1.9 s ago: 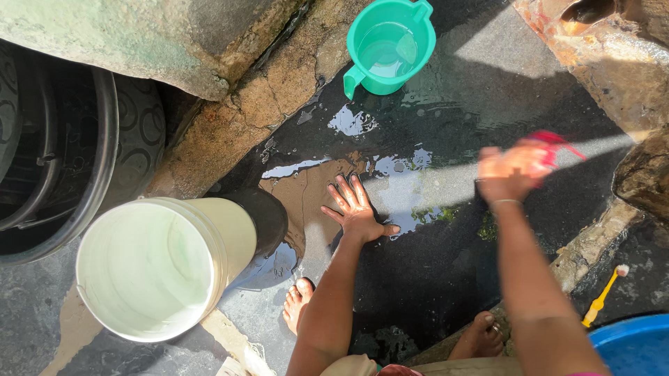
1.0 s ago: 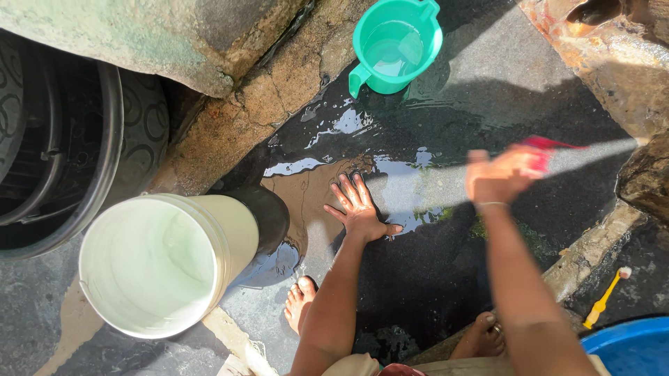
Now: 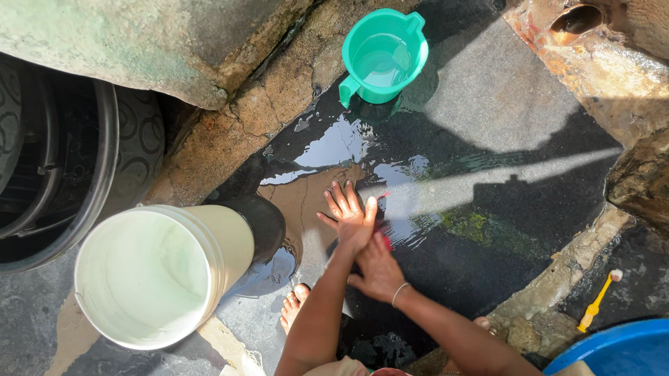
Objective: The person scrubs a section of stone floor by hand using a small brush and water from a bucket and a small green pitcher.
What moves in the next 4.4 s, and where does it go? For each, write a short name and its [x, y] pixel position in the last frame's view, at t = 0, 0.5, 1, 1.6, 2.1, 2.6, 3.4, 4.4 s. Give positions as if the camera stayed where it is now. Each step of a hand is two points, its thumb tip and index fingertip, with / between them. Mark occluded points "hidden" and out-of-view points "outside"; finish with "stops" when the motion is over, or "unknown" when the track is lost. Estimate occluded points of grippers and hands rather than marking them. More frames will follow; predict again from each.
small red scrubbing brush: [384, 240] [586, 165] [324, 227] [515, 152] [487, 149] [349, 153] [401, 61] [355, 91]
green plastic pitcher: [384, 54] [384, 54] [291, 134] [273, 152] stops
left hand: [375, 199]/[346, 183] [427, 105]/[414, 68] [333, 144]/[319, 150] [282, 153]/[298, 156] [353, 172]/[342, 152] [357, 147]/[328, 138] [399, 174]/[335, 141] [404, 172]/[339, 142]
right hand: [349, 274]/[360, 232] [536, 158]/[583, 157] [314, 263]/[308, 233] [461, 157]/[493, 147] [459, 175]/[480, 152] [351, 182]/[343, 158] [365, 97]/[389, 65] [371, 118]/[364, 88]

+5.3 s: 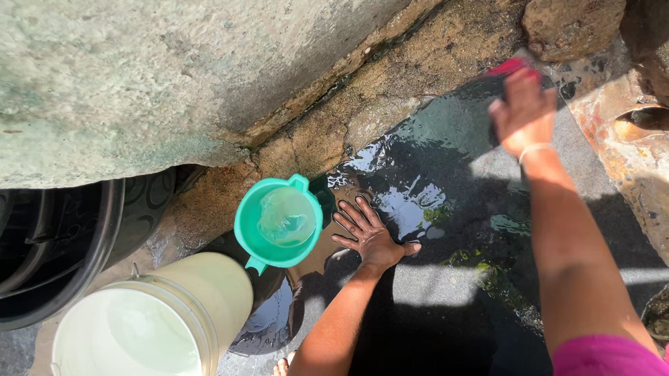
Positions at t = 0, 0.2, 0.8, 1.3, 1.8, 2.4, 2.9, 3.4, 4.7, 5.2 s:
small red scrubbing brush: [515, 70] [506, 82] [510, 76] [527, 61] [586, 165] [613, 217] [313, 159] [607, 177] [424, 221] [544, 278]
left hand: [422, 247]/[355, 201] [422, 247]/[354, 201] [421, 246]/[354, 202] [422, 246]/[354, 202] [422, 248]/[354, 204] [421, 248]/[353, 203] [415, 245]/[361, 203] [423, 248]/[353, 202] [420, 328]/[383, 262] [423, 333]/[380, 261]
right hand: [487, 108]/[504, 83] [457, 116]/[488, 88] [461, 108]/[495, 81] [494, 78]/[526, 54] [527, 140]/[555, 153] [562, 179]/[607, 197] [318, 167]/[315, 160] [621, 184]/[615, 180] [394, 251]/[417, 223] [503, 260]/[532, 262]

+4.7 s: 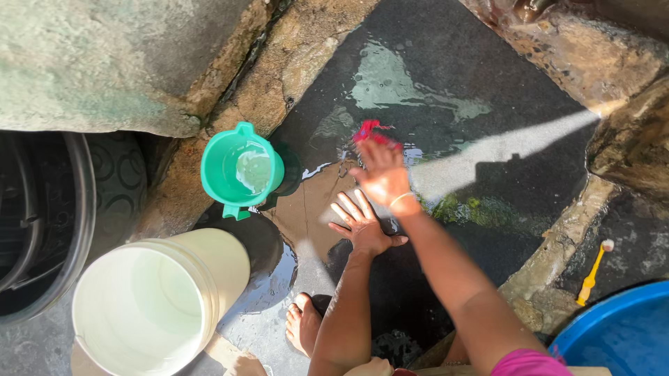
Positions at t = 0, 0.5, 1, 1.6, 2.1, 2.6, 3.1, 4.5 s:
small red scrubbing brush: [373, 136] [501, 161] [525, 148] [459, 180] [341, 155] [541, 138] [346, 104] [428, 116]
left hand: [405, 242]/[357, 194] [408, 244]/[353, 193] [408, 243]/[354, 193] [398, 211]/[354, 193] [395, 231]/[358, 190] [409, 242]/[352, 197] stops
right hand: [356, 172]/[367, 139] [461, 159]/[487, 152] [522, 159]/[524, 160] [459, 221]/[465, 195] [321, 208]/[331, 170] [489, 140]/[522, 129] [347, 151]/[352, 125] [378, 158]/[405, 129]

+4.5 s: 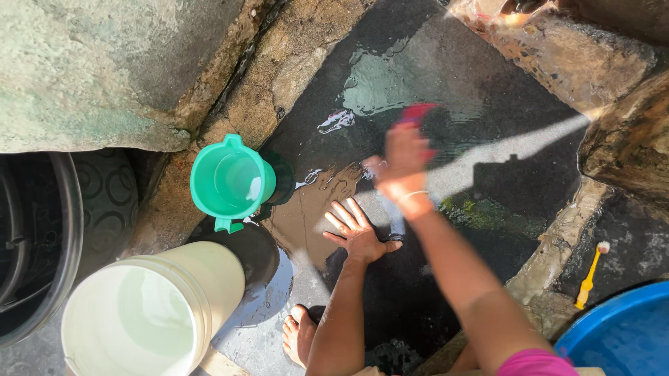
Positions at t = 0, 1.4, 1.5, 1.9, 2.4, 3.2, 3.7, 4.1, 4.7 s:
small red scrubbing brush: [416, 120] [581, 185] [546, 190] [441, 143] [433, 146] [431, 156] [525, 140] [414, 169] [463, 224]
left hand: [400, 248]/[346, 203] [384, 214]/[344, 200] [383, 214]/[343, 201] [394, 227]/[344, 201] [402, 244]/[343, 202] [399, 244]/[346, 204] [403, 244]/[343, 201] [370, 209]/[334, 198] [465, 265]/[460, 227]
right hand: [369, 163]/[395, 134] [535, 189]/[577, 191] [496, 172]/[537, 174] [416, 180]/[431, 172] [382, 172]/[416, 143] [381, 180]/[416, 170] [483, 165]/[510, 153] [376, 199]/[394, 176] [500, 197]/[520, 188]

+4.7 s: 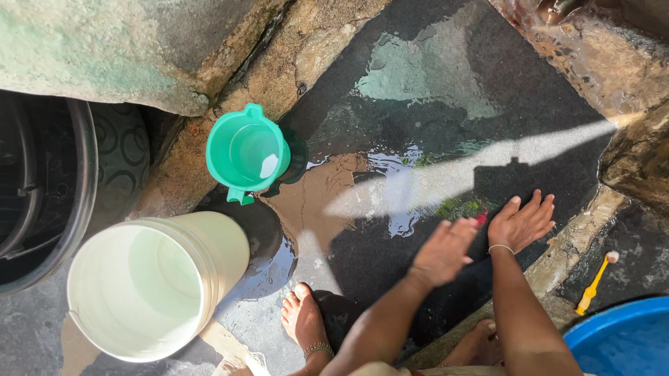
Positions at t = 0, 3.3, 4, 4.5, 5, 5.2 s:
small red scrubbing brush: [478, 220] [434, 180] [453, 167] [309, 94] [399, 210] [321, 148]
left hand: [474, 262]/[474, 223] [430, 229]/[427, 194] [444, 211]/[449, 177] [340, 118]/[314, 91] [390, 251]/[389, 215] [338, 176]/[320, 150]

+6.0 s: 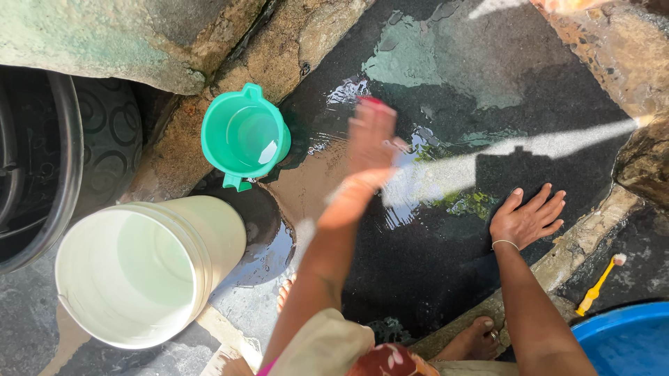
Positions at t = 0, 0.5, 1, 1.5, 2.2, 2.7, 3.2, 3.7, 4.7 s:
small red scrubbing brush: [373, 104] [321, 72] [511, 171] [433, 104] [458, 141] [308, 86] [401, 108] [499, 180] [352, 94]
left hand: [395, 143]/[386, 112] [343, 102]/[318, 71] [496, 205]/[507, 166] [449, 151]/[437, 118] [463, 180]/[453, 149] [347, 112]/[317, 92] [407, 151]/[390, 118] [484, 218]/[486, 180] [370, 132]/[353, 106]

